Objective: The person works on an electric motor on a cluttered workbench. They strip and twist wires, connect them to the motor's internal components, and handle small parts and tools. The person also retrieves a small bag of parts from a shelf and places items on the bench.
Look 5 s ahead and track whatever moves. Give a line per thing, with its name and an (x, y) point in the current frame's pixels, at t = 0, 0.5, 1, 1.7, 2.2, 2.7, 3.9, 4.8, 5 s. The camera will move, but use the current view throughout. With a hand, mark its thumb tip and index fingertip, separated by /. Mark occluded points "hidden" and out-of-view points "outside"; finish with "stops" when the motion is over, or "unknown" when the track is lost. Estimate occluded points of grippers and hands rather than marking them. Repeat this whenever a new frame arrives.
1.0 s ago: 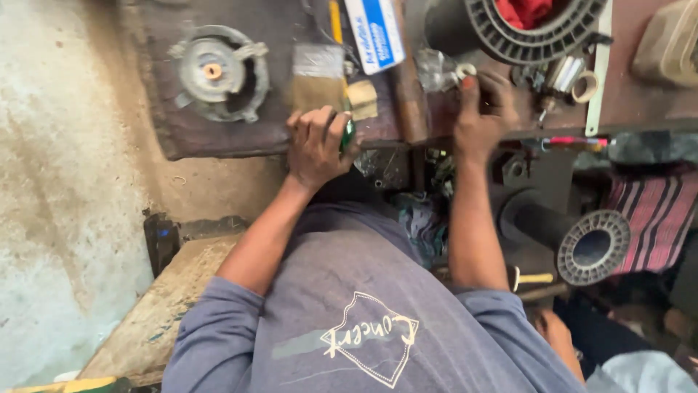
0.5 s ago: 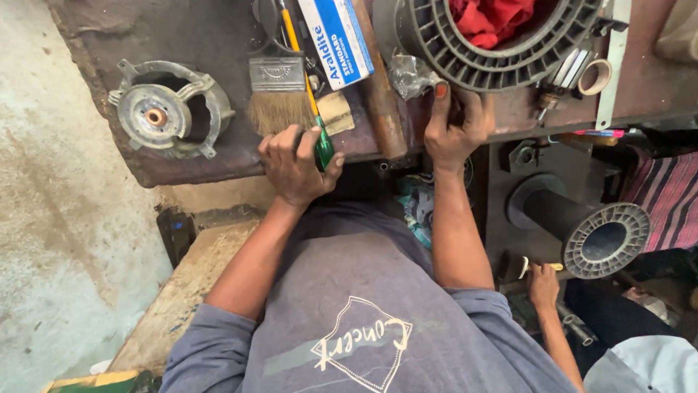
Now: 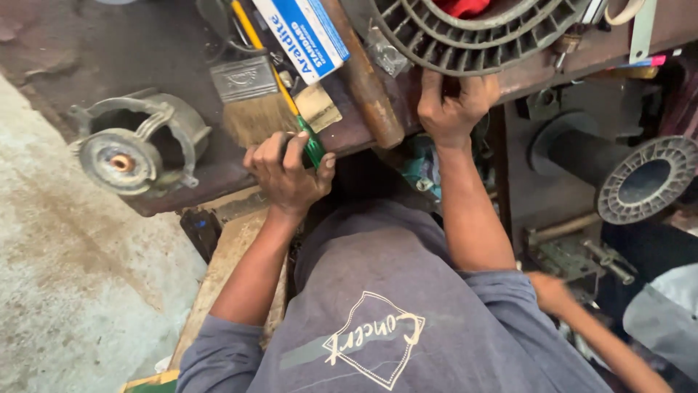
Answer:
small white ring washer: hidden hidden hidden (424, 179) (305, 189) (204, 223) (293, 211) (359, 201) (349, 216)
left hand: (333, 153)/(302, 134) (327, 153)/(301, 136) (317, 156)/(285, 137) (424, 191)/(407, 155) (296, 219)/(264, 171) (193, 243)/(145, 204) (295, 225)/(231, 211) (352, 221)/(304, 186) (343, 228)/(305, 200)
right hand: (431, 55)/(443, 43) (438, 49)/(450, 38) (450, 67)/(458, 84) (437, 184)/(434, 173) (314, 185)/(314, 156) (227, 215)/(232, 192) (308, 213)/(338, 166) (376, 198)/(386, 152) (366, 208)/(369, 161)

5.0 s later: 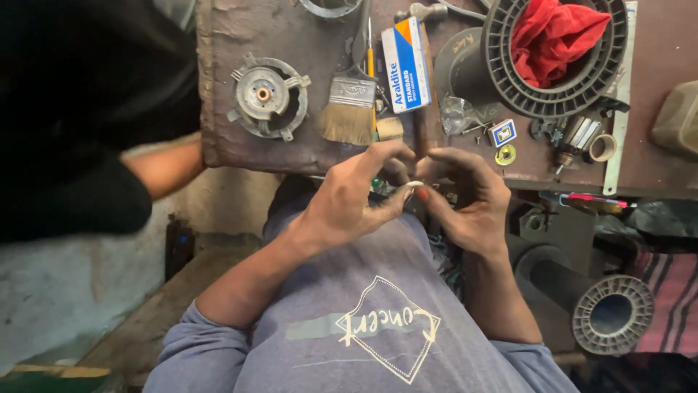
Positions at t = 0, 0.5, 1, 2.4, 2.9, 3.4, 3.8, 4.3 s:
small white ring washer: (414, 184) (384, 191) (368, 188) (374, 166) (353, 172) (326, 175) (265, 99) (255, 90)
left hand: (409, 190)/(402, 146) (380, 201)/(365, 157) (364, 199)/(336, 173) (370, 178)/(340, 139) (345, 177)/(324, 146) (327, 188)/(312, 155) (247, 138)/(225, 116) (243, 112)/(237, 88)
right hand: (423, 191)/(441, 152) (396, 194)/(408, 158) (383, 193)/(406, 159) (387, 170)/(409, 146) (382, 169)/(385, 148) (337, 178)/(342, 156) (273, 106)/(279, 85) (271, 101)/(270, 84)

